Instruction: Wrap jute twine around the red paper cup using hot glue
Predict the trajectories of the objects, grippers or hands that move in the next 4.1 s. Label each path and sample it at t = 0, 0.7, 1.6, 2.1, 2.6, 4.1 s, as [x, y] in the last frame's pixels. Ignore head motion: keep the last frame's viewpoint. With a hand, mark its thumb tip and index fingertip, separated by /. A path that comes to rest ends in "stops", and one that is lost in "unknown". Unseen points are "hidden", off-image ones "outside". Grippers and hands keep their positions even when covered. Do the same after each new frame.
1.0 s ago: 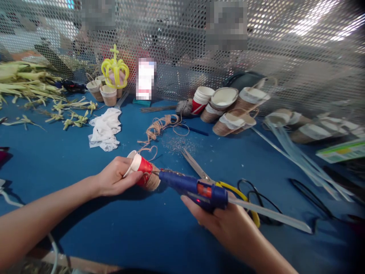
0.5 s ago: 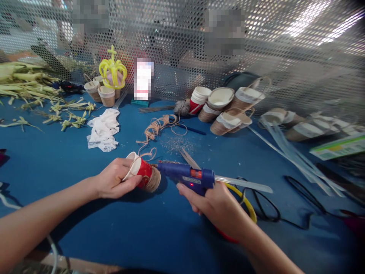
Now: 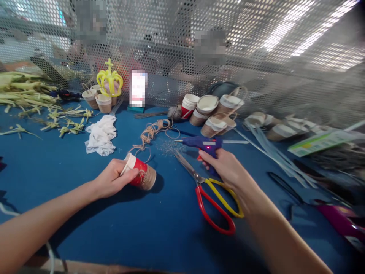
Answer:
red paper cup partly wrapped in twine: [140, 172] [143, 179] [144, 181] [144, 184] [144, 186] [142, 187]
blue hot glue gun: [202, 144] [197, 152] stops
left hand: [137, 169]/[124, 183] [141, 178]/[128, 192] [142, 174]/[131, 188] [144, 175]/[134, 189] [145, 180]/[134, 194] [140, 184]/[121, 199]
right hand: [198, 152]/[201, 157] [155, 161]/[150, 164] [150, 160]/[150, 163] [156, 157]/[157, 162] [154, 159]/[154, 165] [149, 166]/[150, 173]

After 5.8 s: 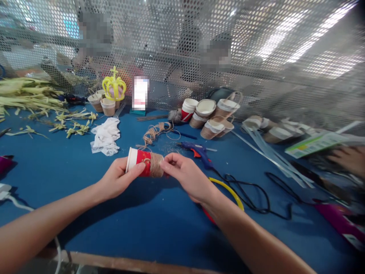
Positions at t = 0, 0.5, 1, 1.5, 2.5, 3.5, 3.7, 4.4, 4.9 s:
red paper cup partly wrapped in twine: [145, 164] [145, 171] [147, 171] [147, 173] [145, 176] [141, 171] stops
blue hot glue gun: [197, 150] [197, 150] [197, 150] [197, 150] [197, 150] [186, 174] [184, 182] [182, 186] [183, 186]
left hand: [145, 165]/[149, 170] [149, 173]/[150, 169] [151, 180]/[155, 176] [152, 180]/[155, 178] [151, 173]/[143, 184] [145, 161]/[150, 171] [147, 160]/[155, 169] [146, 162]/[154, 170] [146, 164]/[152, 173]
right hand: [159, 162]/[163, 167] [159, 181]/[166, 187] [161, 177]/[166, 173] [163, 176]/[166, 176] [204, 146]/[202, 143] [177, 185]/[177, 186] [177, 188]/[180, 193] stops

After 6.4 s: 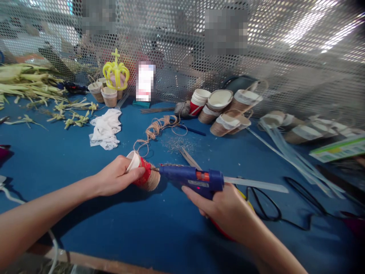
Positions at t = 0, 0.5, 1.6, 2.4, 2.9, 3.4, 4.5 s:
blue hot glue gun: [193, 177] [193, 177] [187, 192] [186, 195] [184, 197] [188, 189] [187, 173]
left hand: [143, 169]/[130, 182] [144, 170]/[129, 180] [146, 163]/[153, 174] [145, 163]/[150, 174] [144, 163]/[147, 175] [146, 163]/[152, 175] [145, 168]/[130, 180]
right hand: [191, 188]/[182, 191] [185, 183]/[183, 190] [182, 197]/[185, 203] [184, 200]/[188, 208] [184, 202]/[189, 211] [188, 192]/[181, 195] [179, 178]/[187, 189]

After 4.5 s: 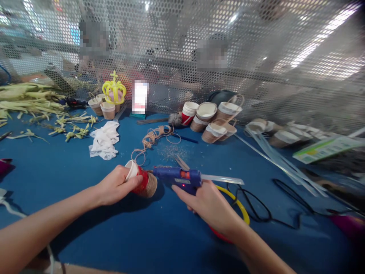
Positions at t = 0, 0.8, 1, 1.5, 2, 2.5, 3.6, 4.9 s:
red paper cup partly wrapped in twine: [141, 180] [141, 177] [140, 173] [144, 180] [148, 190] [150, 206] [148, 193] [147, 197]
blue hot glue gun: [180, 177] [199, 158] [191, 168] [203, 144] [201, 151] [199, 159] stops
left hand: [143, 175]/[129, 187] [140, 182]/[128, 194] [138, 174]/[128, 188] [143, 182]/[130, 194] [146, 194]/[132, 205] [150, 216]/[132, 220] [149, 186]/[141, 195] [148, 199]/[131, 209]
right hand: [174, 183]/[181, 193] [194, 165]/[200, 174] [189, 175]/[196, 181] [201, 146]/[205, 158] [181, 157]/[180, 163] [140, 172]/[137, 177] [158, 175]/[162, 179] [155, 177]/[158, 182]

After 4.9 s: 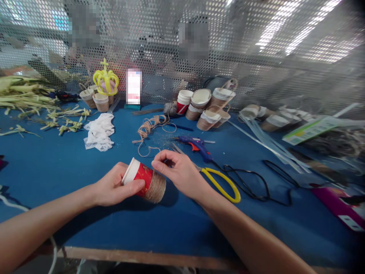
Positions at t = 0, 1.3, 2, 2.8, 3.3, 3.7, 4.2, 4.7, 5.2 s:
red paper cup partly wrapped in twine: [145, 181] [144, 184] [138, 163] [139, 163] [141, 163] [137, 169] [140, 172] [142, 174] [141, 171]
left hand: [145, 182]/[129, 193] [142, 185]/[126, 196] [140, 154]/[143, 157] [142, 159]/[147, 159] [142, 164]/[147, 165] [141, 154]/[145, 161] [143, 159]/[141, 170] [147, 171]/[141, 180] [141, 170]/[139, 177]
right hand: [152, 162]/[155, 167] [149, 164]/[152, 169] [148, 166]/[150, 154] [150, 162]/[154, 152] [153, 158]/[155, 148] [147, 177]/[148, 160] [145, 187]/[143, 161] [146, 187]/[141, 168] [169, 156]/[166, 148]

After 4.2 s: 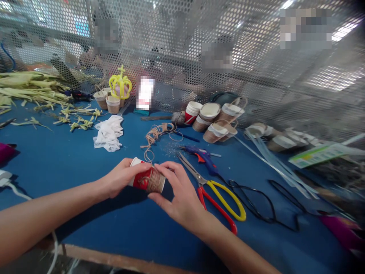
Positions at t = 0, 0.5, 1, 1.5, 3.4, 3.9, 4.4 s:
blue hot glue gun: [201, 155] [201, 155] [201, 155] [201, 152] hidden hidden [190, 182]
left hand: [152, 164]/[149, 175] [155, 177]/[148, 185] [148, 175]/[145, 182] [146, 171]/[143, 179] [148, 168]/[158, 171] [148, 169]/[157, 171] [149, 171]/[156, 174]
right hand: [151, 193]/[152, 167] [154, 193]/[150, 173] [179, 165]/[175, 156] [204, 160]/[203, 157] unknown

